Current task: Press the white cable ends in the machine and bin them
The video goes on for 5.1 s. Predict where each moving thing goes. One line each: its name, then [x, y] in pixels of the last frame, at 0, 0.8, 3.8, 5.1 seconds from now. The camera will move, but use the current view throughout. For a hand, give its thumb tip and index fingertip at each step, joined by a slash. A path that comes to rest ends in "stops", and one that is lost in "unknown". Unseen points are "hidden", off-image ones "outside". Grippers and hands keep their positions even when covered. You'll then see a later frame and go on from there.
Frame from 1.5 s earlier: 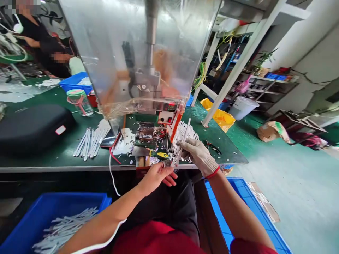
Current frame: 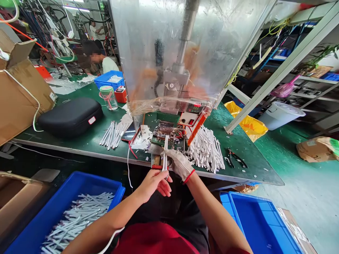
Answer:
pair of short white cables: hidden hidden [235, 142] [169, 152]
right hand: [164, 151]/[162, 155] [165, 141]/[163, 144] [228, 144]/[229, 147] [169, 148]/[167, 152]

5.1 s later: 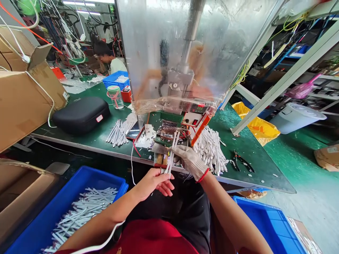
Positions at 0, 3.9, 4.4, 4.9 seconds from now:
pair of short white cables: [172, 152] [116, 129] hidden hidden
left hand: [172, 173]/[173, 178] [121, 141]/[115, 149] [130, 160]/[121, 168] [154, 178]/[153, 181]
right hand: [172, 147]/[169, 151] [222, 150]/[222, 152] [230, 148]/[230, 149] [238, 152]/[245, 157]

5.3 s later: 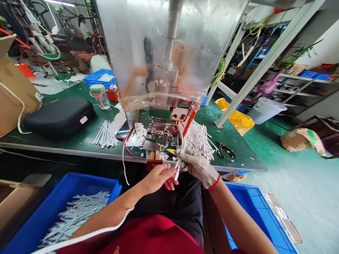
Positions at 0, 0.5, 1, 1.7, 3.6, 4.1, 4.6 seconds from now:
pair of short white cables: [181, 154] [171, 153] [169, 152] [157, 149] [157, 151] [158, 165] [157, 188]
left hand: [176, 167]/[176, 176] [166, 172]/[168, 179] [167, 174]/[167, 178] [159, 163]/[161, 175] [158, 158]/[164, 174] [158, 176]/[158, 191] [144, 202]/[138, 223]
right hand: [179, 154]/[176, 154] [167, 154]/[170, 159] [164, 157]/[165, 161] [156, 147]/[157, 151] [156, 136]/[156, 139] [161, 139]/[158, 143] [196, 134]/[192, 143]

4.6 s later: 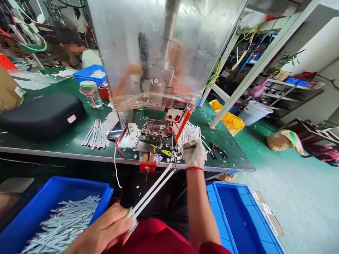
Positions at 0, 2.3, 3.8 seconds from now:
left hand: [137, 208]/[129, 231] [133, 170]/[136, 175] unknown

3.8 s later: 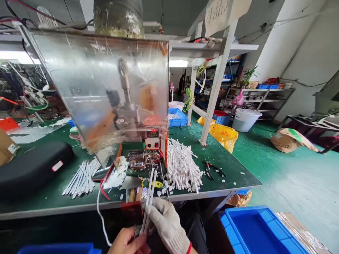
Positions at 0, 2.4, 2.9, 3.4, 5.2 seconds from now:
pair of short white cables: [149, 200] hidden hidden [135, 237] hidden

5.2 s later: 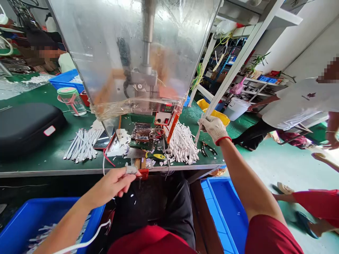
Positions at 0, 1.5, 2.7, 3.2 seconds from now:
pair of short white cables: [200, 129] [160, 152] [141, 155] [141, 157]
left hand: [135, 174]/[138, 176] [157, 176]/[159, 180] [145, 172]/[150, 182] [145, 172]/[150, 182]
right hand: [200, 120]/[201, 125] [159, 143]/[162, 149] [138, 151]/[139, 157] [139, 150]/[139, 157]

